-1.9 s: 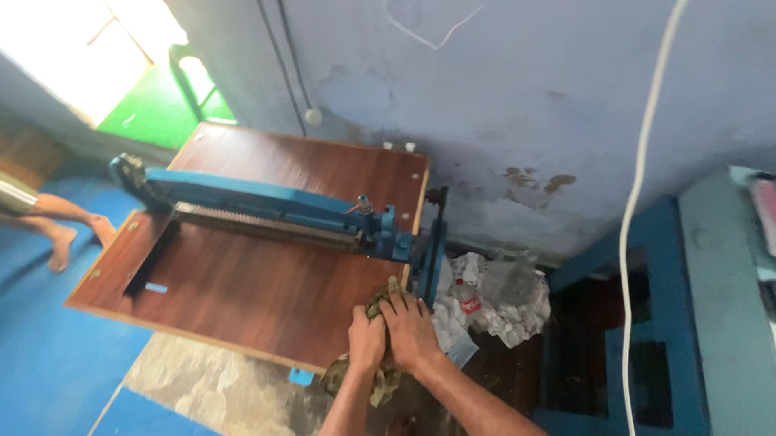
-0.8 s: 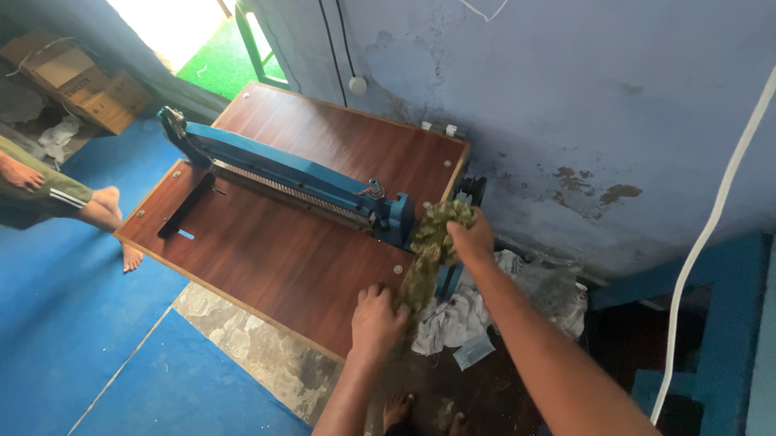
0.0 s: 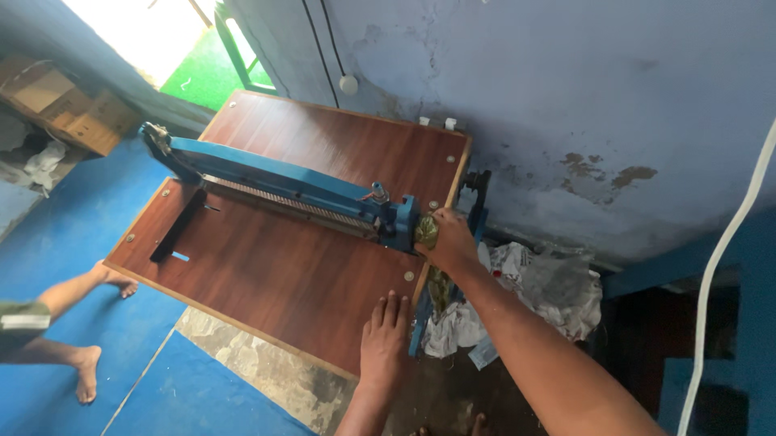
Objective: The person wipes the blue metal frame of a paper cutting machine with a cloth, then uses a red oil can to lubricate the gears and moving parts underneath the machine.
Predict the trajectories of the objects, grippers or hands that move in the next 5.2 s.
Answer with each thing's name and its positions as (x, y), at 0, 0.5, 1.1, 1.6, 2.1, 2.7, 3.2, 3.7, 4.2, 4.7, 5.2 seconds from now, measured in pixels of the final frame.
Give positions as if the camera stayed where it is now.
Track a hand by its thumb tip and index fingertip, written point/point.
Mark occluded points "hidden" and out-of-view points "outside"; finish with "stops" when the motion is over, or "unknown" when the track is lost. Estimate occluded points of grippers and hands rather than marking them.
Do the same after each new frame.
green patterned cloth: (427, 233) (440, 239) (448, 252) (448, 275) (433, 310) (431, 306) (428, 302) (424, 319) (425, 322) (438, 275) (441, 276)
left hand: (402, 338)/(403, 292) (399, 360)/(403, 307) (407, 345)/(406, 317) (454, 367)/(441, 357) (438, 329)/(419, 312) (425, 324)/(411, 303) (411, 295)/(408, 283) (414, 300)/(406, 286) (419, 305)/(414, 297) stops
right hand: (417, 246)/(428, 217) (436, 249)/(441, 220) (438, 259)/(444, 237) (435, 285)/(442, 267) (420, 318)/(429, 301) (426, 321)/(435, 292) (429, 309)/(434, 285) (428, 321)/(430, 302) (432, 313)/(428, 301) (443, 268)/(444, 250) (448, 272)/(443, 258)

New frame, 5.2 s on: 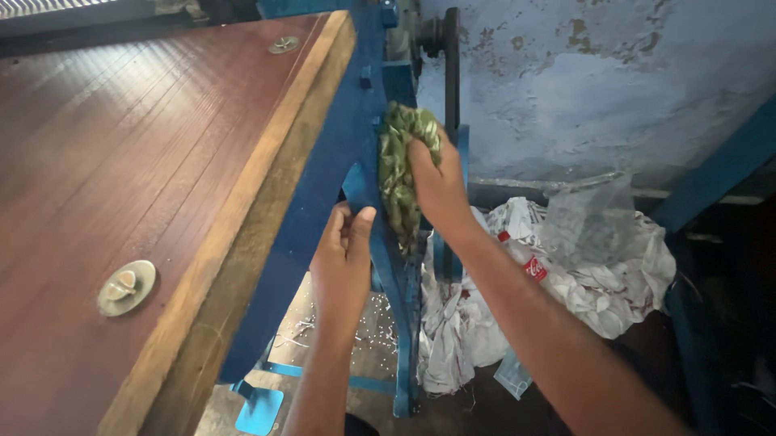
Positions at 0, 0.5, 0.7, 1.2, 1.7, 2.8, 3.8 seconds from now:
green patterned cloth: (405, 160) (413, 226) (415, 237) (410, 285) (427, 306) (421, 315) (412, 312)
left hand: (370, 212)/(368, 216) (369, 211)/(369, 216) (375, 210)/(360, 208) (370, 215)/(352, 209) (369, 215)/(358, 213) (365, 223)/(352, 215) (362, 247)/(359, 241)
right hand: (415, 142)/(401, 120) (419, 203)/(414, 182) (419, 223)/(417, 193) (420, 299)/(416, 278) (425, 295)/(439, 300) (400, 244)/(404, 249) (411, 300)/(403, 289)

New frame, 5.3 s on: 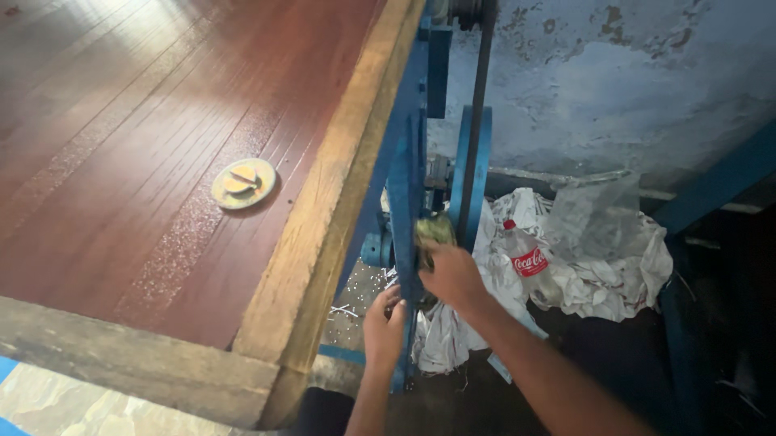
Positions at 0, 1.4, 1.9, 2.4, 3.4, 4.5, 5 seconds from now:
green patterned cloth: (433, 234) (390, 298) (395, 315) (383, 313) (379, 235) (459, 257) (471, 162)
left hand: (402, 302)/(397, 285) (373, 262)/(360, 252) (371, 277)/(367, 272) (369, 269)/(376, 268) (365, 206)/(357, 192) (470, 271)/(458, 251) (397, 185)/(384, 191)
right hand: (423, 270)/(422, 251) (394, 273)/(401, 255) (392, 250)/(408, 255) (390, 251)/(407, 256) (403, 257)/(414, 258) (477, 281)/(464, 260) (492, 156)/(503, 131)

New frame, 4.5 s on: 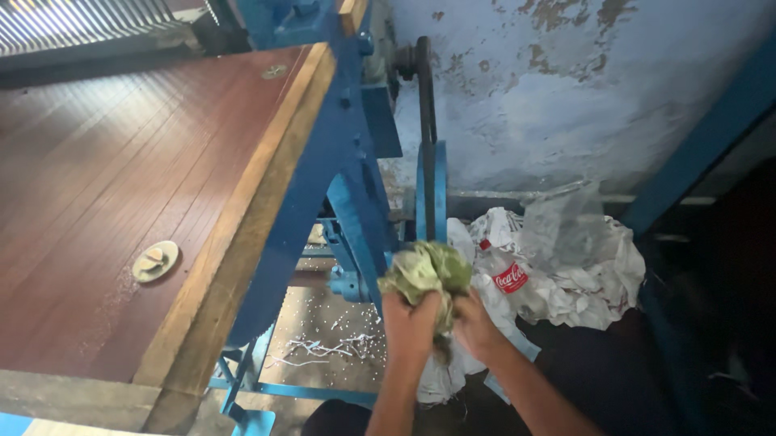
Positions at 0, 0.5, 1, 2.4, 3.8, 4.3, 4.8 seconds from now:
green patterned cloth: (427, 279) (412, 195) (367, 138) (353, 62) (383, 11) (391, 36) (397, 120)
left hand: (433, 291)/(422, 273) (348, 224)/(340, 230) (343, 209)/(341, 203) (341, 218)/(320, 224) (355, 243)/(328, 248) (354, 230)/(331, 235) (354, 229)/(328, 233)
right hand: (448, 299)/(436, 281) (427, 188)/(438, 164) (366, 165)/(380, 112) (372, 77)/(358, 29) outside (393, 34)/outside (403, 134)/(399, 101)

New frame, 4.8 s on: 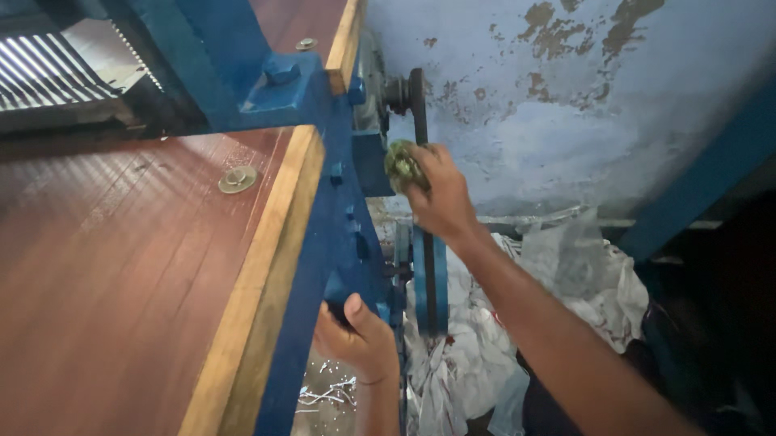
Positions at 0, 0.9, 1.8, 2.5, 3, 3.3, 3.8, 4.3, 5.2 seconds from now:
green patterned cloth: (405, 167) (415, 256) (430, 363) (449, 252) (424, 308) (400, 262) (404, 101) (409, 146) (458, 273)
left hand: (356, 297)/(325, 295) (353, 285)/(326, 284) (356, 286)/(326, 281) (355, 277)/(343, 285) (361, 280)/(348, 291) (361, 283)/(347, 273) (366, 274)/(354, 269) (363, 271)/(336, 254) (359, 213)/(455, 216)
right hand: (411, 182)/(409, 147) (420, 283)/(420, 249) (433, 366)/(439, 344) (452, 257)/(458, 226) (430, 323)/(430, 290) (396, 256)/(402, 236) (394, 87)/(403, 62) (396, 119)/(393, 101) (422, 92)/(414, 188)

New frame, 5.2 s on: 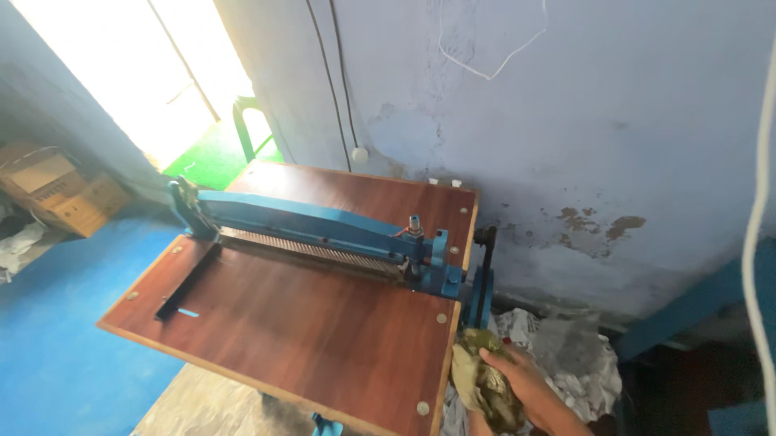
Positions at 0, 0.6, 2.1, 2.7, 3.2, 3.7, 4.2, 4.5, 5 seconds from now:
green patterned cloth: (484, 378) (433, 347) (426, 348) (416, 345) stops
left hand: (465, 358)/(486, 356) (438, 351)/(442, 343) (417, 344)/(407, 336) (411, 336)/(405, 329) stops
right hand: (484, 349)/(478, 353) (466, 351)/(465, 360) (449, 285)/(455, 287) (451, 293)/(460, 288) (452, 296)/(461, 293) (446, 290)/(453, 287) (453, 295)/(455, 285) (449, 289)/(456, 285) (444, 290)/(450, 281)

